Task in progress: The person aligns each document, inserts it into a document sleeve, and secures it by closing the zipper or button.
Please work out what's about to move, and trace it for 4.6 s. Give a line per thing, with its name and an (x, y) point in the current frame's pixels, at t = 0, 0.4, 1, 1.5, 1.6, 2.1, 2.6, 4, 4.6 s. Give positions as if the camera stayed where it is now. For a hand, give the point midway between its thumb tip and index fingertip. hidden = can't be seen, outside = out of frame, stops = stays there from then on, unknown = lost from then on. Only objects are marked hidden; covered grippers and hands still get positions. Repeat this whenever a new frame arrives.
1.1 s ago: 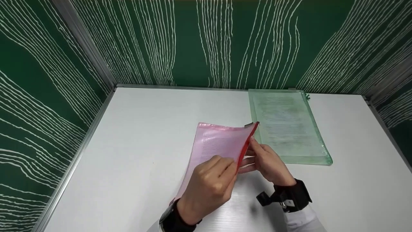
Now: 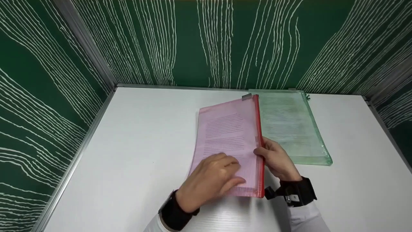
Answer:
pink document sleeve with red zipper: (228, 146) (238, 136) (248, 128) (245, 128) (242, 126) (225, 111) (217, 111) (214, 123) (214, 125)
left hand: (249, 175) (208, 137) (216, 149) (212, 145) (210, 144) (201, 133) (195, 130) (194, 135) (192, 133)
right hand: (259, 142) (272, 136) (285, 128) (282, 126) (281, 128) (266, 143) (260, 149) (253, 150) (252, 151)

